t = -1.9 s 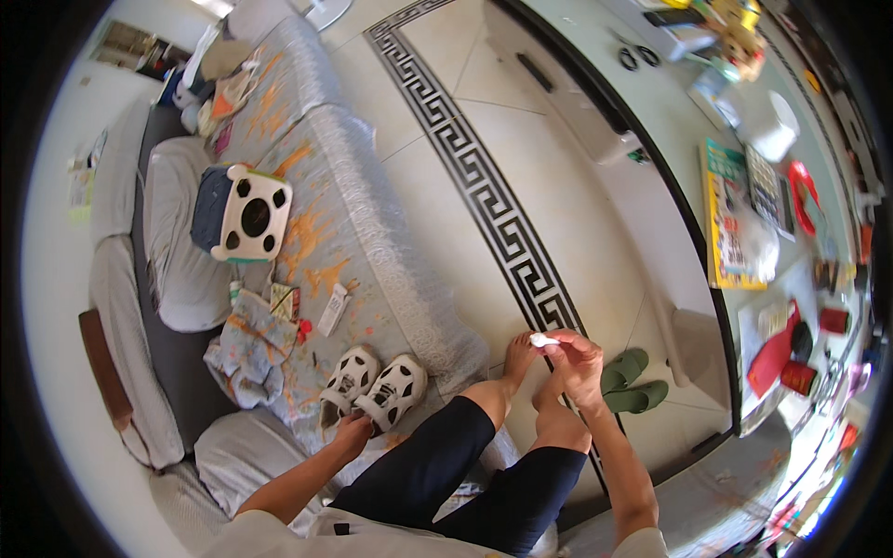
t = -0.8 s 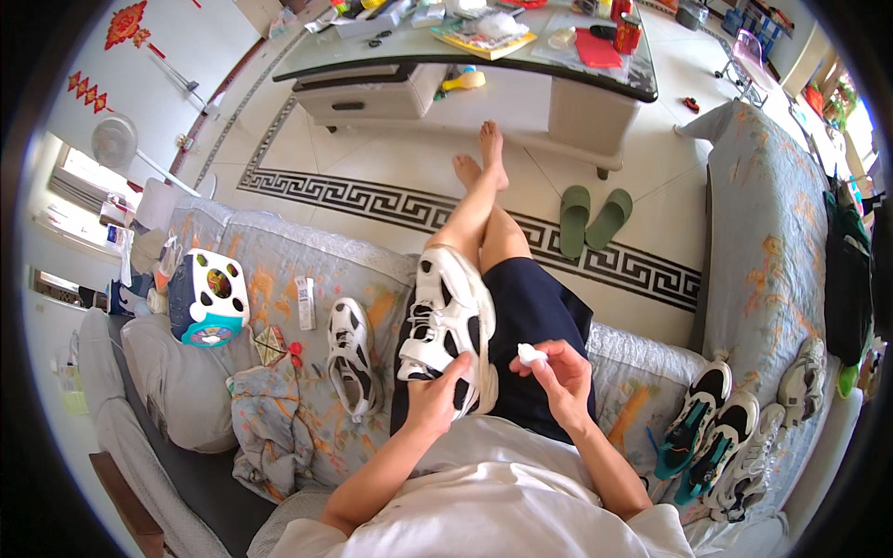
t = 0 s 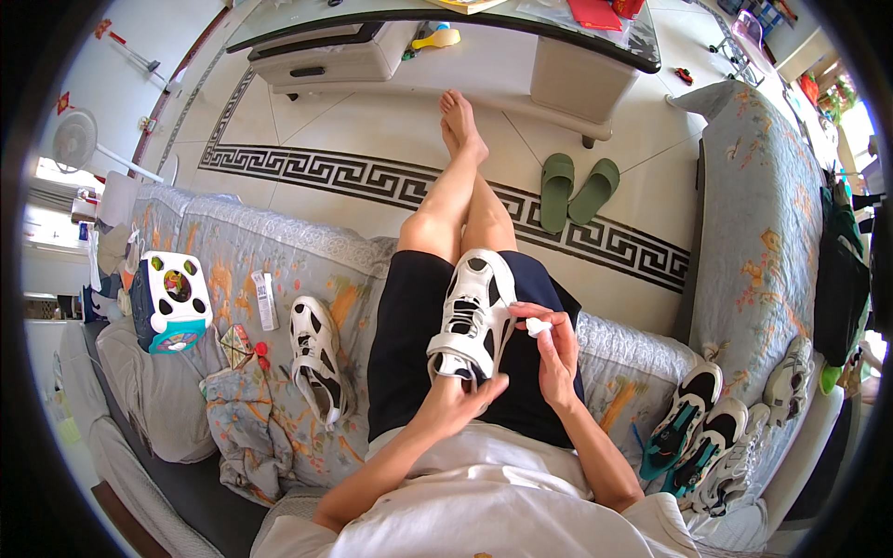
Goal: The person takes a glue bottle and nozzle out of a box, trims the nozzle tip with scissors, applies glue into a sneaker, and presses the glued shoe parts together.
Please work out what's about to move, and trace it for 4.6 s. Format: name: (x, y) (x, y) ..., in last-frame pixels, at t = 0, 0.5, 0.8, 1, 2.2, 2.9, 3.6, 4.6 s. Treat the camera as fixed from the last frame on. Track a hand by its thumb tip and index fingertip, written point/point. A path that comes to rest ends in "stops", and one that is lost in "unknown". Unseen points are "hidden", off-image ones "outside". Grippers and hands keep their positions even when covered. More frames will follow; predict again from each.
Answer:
white and black sneaker: (473, 321) (471, 335) (475, 344) (476, 341) (431, 240) (465, 234) (472, 238) (478, 242)
small white glue bottle: (537, 326) (540, 333) (549, 333) (556, 338) (444, 297) (451, 299) (450, 301) (463, 302)
left hand: (493, 379)/(480, 354) (500, 327)/(433, 252) (490, 349)/(428, 272) (489, 348)/(444, 290) (404, 240)/(424, 178) (428, 232)/(455, 177) (424, 231)/(463, 175) (436, 234)/(463, 197)
right hand: (544, 325)/(534, 322) (546, 330)/(537, 326) (554, 333)/(545, 327) (562, 337)/(551, 332) (453, 301)/(453, 293) (448, 303)/(450, 290) (451, 303)/(450, 291) (466, 303)/(462, 292)

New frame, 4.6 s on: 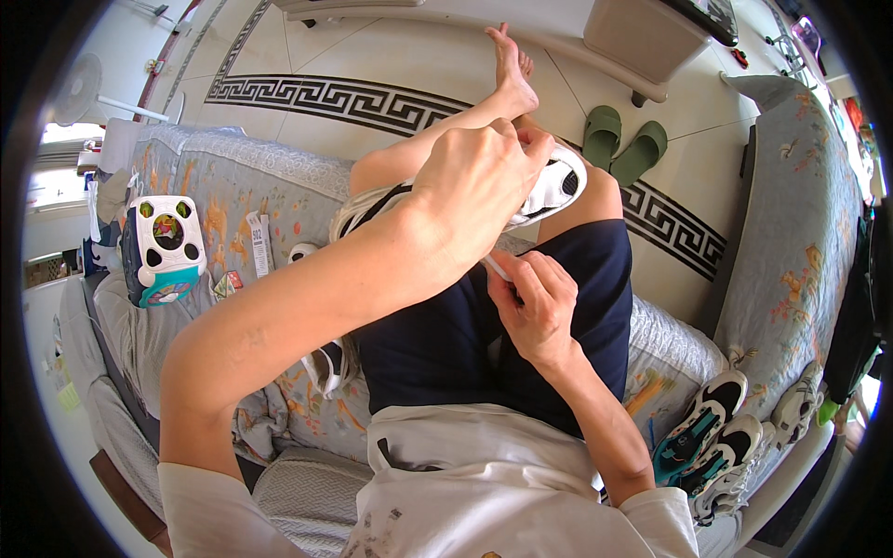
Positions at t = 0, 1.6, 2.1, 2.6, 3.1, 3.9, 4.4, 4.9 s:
white and black sneaker: (525, 195) (544, 209) (545, 205) (564, 207) (567, 207) (585, 221) (505, 217) (459, 234)
small white glue bottle: (497, 266) (524, 271) (547, 252) (561, 255) (545, 270) (518, 322) (546, 276) (527, 296)
left hand: (472, 179)/(512, 137) (517, 195)/(537, 143) (513, 193)/(532, 145) (510, 204)/(541, 159) (513, 205)/(543, 152) (532, 204)/(552, 155) (479, 208)/(508, 122) (439, 234)/(464, 141)
right hand: (500, 267)/(498, 255) (535, 273)/(530, 254) (541, 249)/(541, 242) (558, 256)/(556, 248) (532, 266)/(529, 259) (518, 309)/(517, 291) (564, 273)/(540, 282) (538, 286)/(523, 295)

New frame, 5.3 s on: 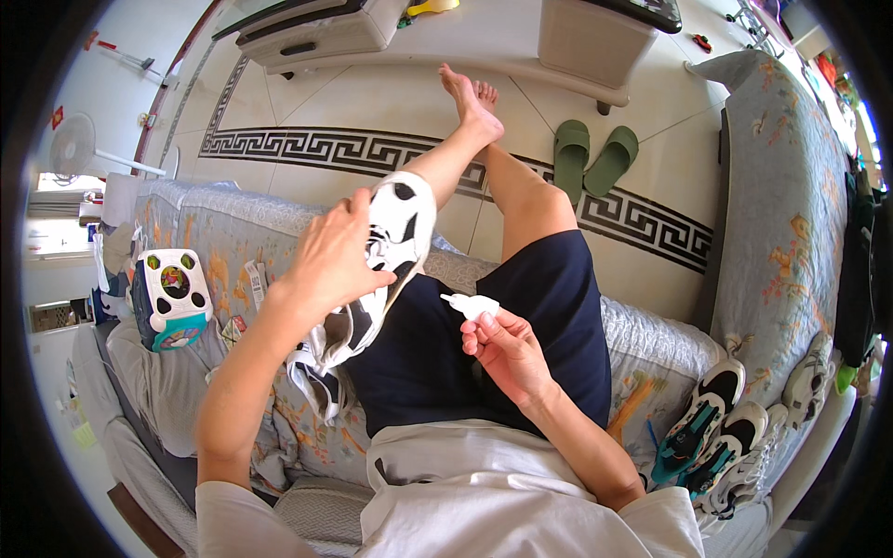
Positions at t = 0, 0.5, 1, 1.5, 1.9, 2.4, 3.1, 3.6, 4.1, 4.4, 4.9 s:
white and black sneaker: (380, 268) (355, 274) (357, 270) (359, 269) (377, 270) (382, 268) (432, 259) (456, 260) (471, 259) (479, 251) (491, 256)
small white glue bottle: (474, 307) (457, 305) (474, 244) (510, 192) (461, 255) (463, 298) (457, 316) (470, 314) (494, 316) (508, 300) (493, 329)
left hand: (381, 271)/(360, 193) (367, 264)/(328, 185) (359, 291)/(320, 237) (358, 314)/(321, 268) (386, 318)/(361, 276) (391, 303)/(361, 267) (392, 307)/(379, 257) (405, 309)/(401, 255) (418, 307)/(420, 249) (420, 304)/(423, 246) (431, 303)/(434, 244)
right hand: (488, 310)/(470, 311) (472, 309)/(458, 298) (489, 255)/(483, 251) (511, 216)/(513, 211) (478, 257)/(480, 247) (464, 300)/(465, 290) (459, 315)/(454, 304) (471, 311)/(461, 302) (501, 307)/(482, 298) (505, 292)/(498, 288) (499, 328)/(489, 314)

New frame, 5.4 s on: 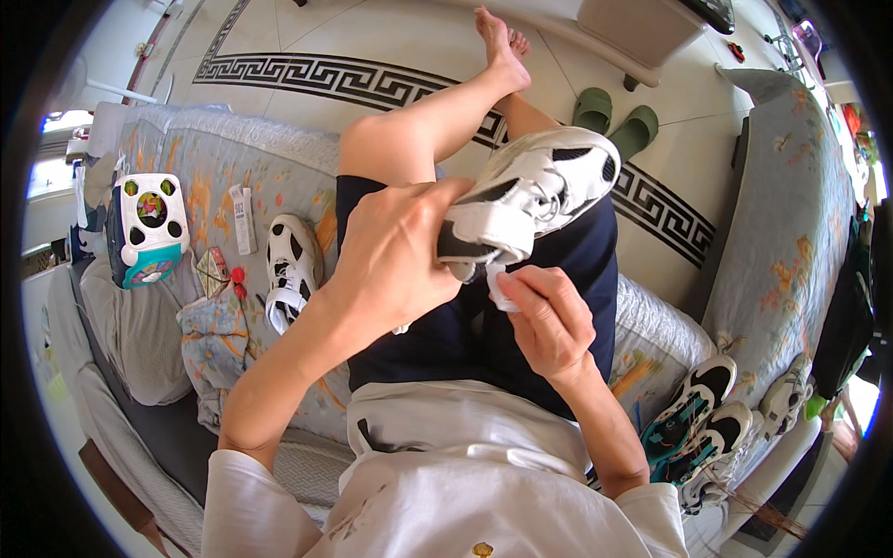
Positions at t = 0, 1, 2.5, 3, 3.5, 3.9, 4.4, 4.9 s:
white and black sneaker: (519, 205) (501, 232) (513, 225) (466, 228) (388, 238) (404, 230) stops
small white glue bottle: (501, 286) (554, 255) (535, 270) (521, 249) (431, 263) (426, 265) stops
left hand: (463, 247)/(468, 184) (481, 271)/(465, 235) (471, 276)/(466, 228) (458, 271)/(438, 250) (388, 278)/(339, 197) (421, 279)/(412, 258) (417, 278)/(408, 263) (416, 279)/(411, 268)
right hand: (508, 296)/(509, 272) (554, 248)/(555, 247) (535, 261)/(529, 263) (517, 244)/(524, 241) (431, 266)/(427, 254) (438, 268)/(427, 253) (432, 266)/(417, 254) (438, 265)/(423, 258)

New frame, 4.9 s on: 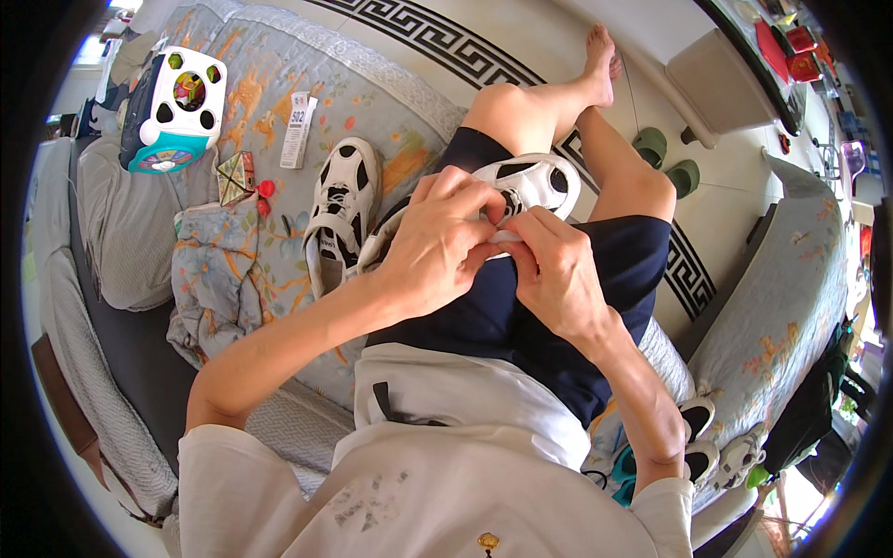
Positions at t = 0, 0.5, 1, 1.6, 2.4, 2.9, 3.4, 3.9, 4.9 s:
white and black sneaker: (495, 199) (500, 190) (485, 210) (556, 193) (551, 178) (454, 132) (479, 131) stops
small white glue bottle: (504, 237) (504, 231) (516, 255) (520, 281) (542, 273) (552, 250) (577, 248) (572, 230) (570, 236)
left hand: (489, 249)/(491, 237) (478, 244)/(490, 226) (454, 245)/(458, 169) (490, 196)/(572, 150) (516, 185)/(600, 145) (464, 168)/(426, 70) (500, 185)/(478, 144) (495, 191)/(489, 157) (501, 171)/(496, 145)
right hand: (518, 242)/(512, 231) (512, 235)/(512, 225) (529, 258)/(529, 245) (526, 296)/(538, 284) (548, 287)/(562, 284) (560, 254)/(559, 245) (598, 234)/(572, 214) (598, 208)/(566, 197) (594, 214)/(567, 200)

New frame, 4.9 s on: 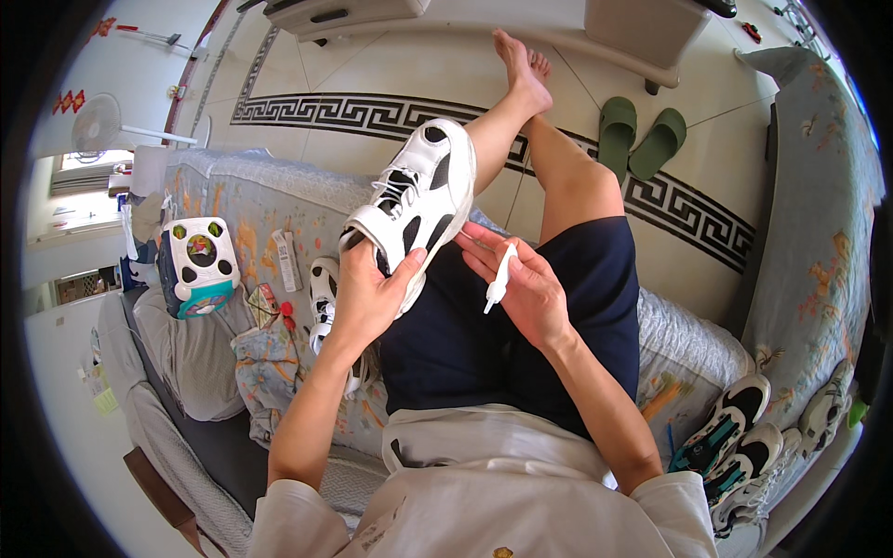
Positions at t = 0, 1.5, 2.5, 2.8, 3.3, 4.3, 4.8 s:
white and black sneaker: (413, 209) (409, 225) (381, 232) (380, 234) (361, 241) stops
small white glue bottle: (500, 279) (449, 319) (535, 267) (640, 333) (662, 378) (664, 382) (641, 394)
left hand: (419, 247)/(410, 226) (388, 281)/(394, 270) (370, 300)/(322, 251) (360, 302)/(332, 267) (472, 380)/(473, 340) (454, 390)/(463, 373) (446, 404)/(448, 382)
right hand: (514, 248)/(487, 245) (454, 320)/(459, 315) (563, 282)/(545, 271) (642, 326)/(632, 308) (666, 367)/(658, 340) (669, 372)/(658, 341) (645, 381)/(633, 357)

